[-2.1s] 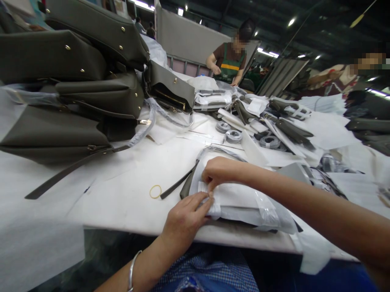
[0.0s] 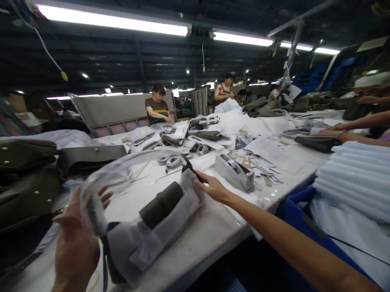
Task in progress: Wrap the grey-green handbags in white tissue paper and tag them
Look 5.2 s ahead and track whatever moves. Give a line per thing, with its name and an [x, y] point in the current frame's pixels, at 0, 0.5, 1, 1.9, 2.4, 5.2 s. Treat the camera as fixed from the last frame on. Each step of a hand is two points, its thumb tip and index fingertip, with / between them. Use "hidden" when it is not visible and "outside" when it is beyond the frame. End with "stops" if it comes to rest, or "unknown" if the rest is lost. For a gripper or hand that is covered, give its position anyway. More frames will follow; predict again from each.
grey-green handbag wrapped in white tissue: [152, 227] [152, 206] [144, 200] [151, 246] [151, 253] [142, 253]
coiled strap in plastic wrap: [201, 149] [201, 149] [194, 154] [142, 186] [145, 189] hidden

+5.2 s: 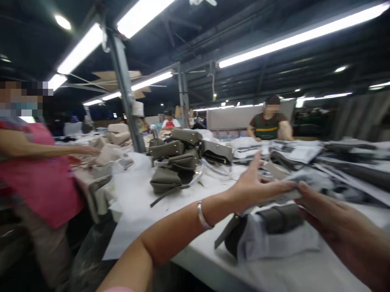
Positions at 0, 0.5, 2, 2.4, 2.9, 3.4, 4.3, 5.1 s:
grey-green handbag wrapped in white tissue: [271, 234] [262, 233] [269, 234] [270, 237] [260, 231] [263, 230] [263, 231] [261, 234]
coiled strap in plastic wrap: hidden hidden hidden hidden hidden [291, 185] [293, 183] [282, 193]
small white paper wrapper strip: hidden [303, 199] [284, 184] [286, 185] [282, 192] [277, 186] [276, 185] [288, 199]
left hand: [304, 188]/[267, 154] [309, 187]/[302, 174] [287, 196]/[296, 184] [310, 215]/[295, 182] [300, 195]/[289, 192] [289, 188]/[279, 184] [292, 186]/[281, 184] [292, 204]/[291, 197]
right hand: [303, 188]/[289, 192] [323, 199]/[306, 197] [293, 198]/[289, 209] [297, 199]/[287, 202] [319, 207]/[303, 207] unknown

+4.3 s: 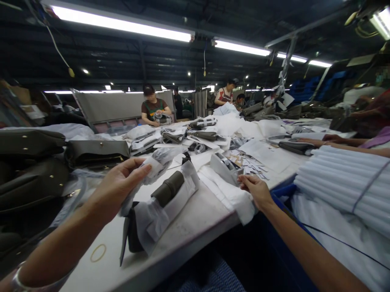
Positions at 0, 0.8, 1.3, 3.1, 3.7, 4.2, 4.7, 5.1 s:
coiled strap in plastic wrap: [163, 159] [157, 172] [163, 172] stops
small white paper wrapper strip: [152, 167] [160, 175] [165, 175] [161, 164] stops
brown hang tag with string and white label: hidden hidden hidden hidden [238, 157] [241, 142] [216, 177] [211, 192]
left hand: [154, 165]/[153, 165] [159, 180]/[159, 174] [160, 182]/[162, 175] unknown
right hand: [239, 175]/[238, 178] [165, 177]/[166, 188] [165, 180]/[164, 178] [250, 167]/[247, 165] [238, 159]/[240, 159] [244, 146]/[242, 141] [224, 183]/[219, 173] [223, 194]/[216, 187]

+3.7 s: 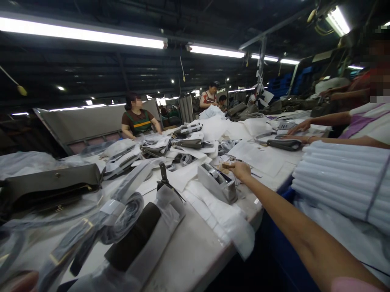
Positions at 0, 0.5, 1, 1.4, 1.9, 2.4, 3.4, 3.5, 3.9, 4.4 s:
grey-green handbag wrapped in white tissue: [134, 247] [134, 247] [134, 247] [134, 247] [134, 247] [134, 247] [134, 247] [134, 247] [116, 274] [91, 288]
brown hang tag with string and white label: [228, 165] [225, 154] [192, 220] [186, 249] [187, 253] [191, 252] outside outside outside outside
right hand: [228, 168]/[230, 167] [229, 158]/[227, 151] [204, 229]/[197, 211] [204, 250]/[192, 240] [204, 256]/[192, 249] [210, 248]/[203, 239] outside [102, 279]/[113, 282] [75, 264]/[81, 278] outside/[87, 266]

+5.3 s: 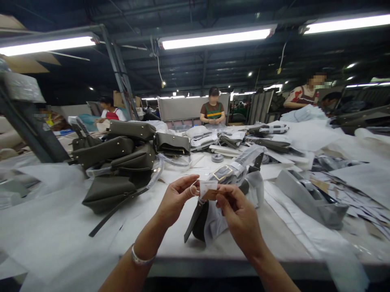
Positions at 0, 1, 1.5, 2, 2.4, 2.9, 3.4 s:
grey-green handbag wrapped in white tissue: [224, 203] [224, 203] [228, 205] [230, 207] [229, 206] [232, 199] [233, 198]
brown hang tag with string and white label: [209, 193] [210, 195] [207, 200] [204, 203] [203, 200] [189, 229] [210, 227]
left hand: [198, 188]/[198, 178] [204, 198]/[213, 181] [201, 203]/[210, 176] [202, 207]/[204, 170] [205, 201]/[192, 167] [190, 231]/[184, 225] [206, 235]/[207, 237]
right hand: [217, 195]/[215, 192] [217, 197]/[213, 187] [221, 199]/[210, 178] [214, 202]/[201, 198] [227, 197]/[218, 194] [220, 197]/[210, 184] [215, 183]/[223, 164]

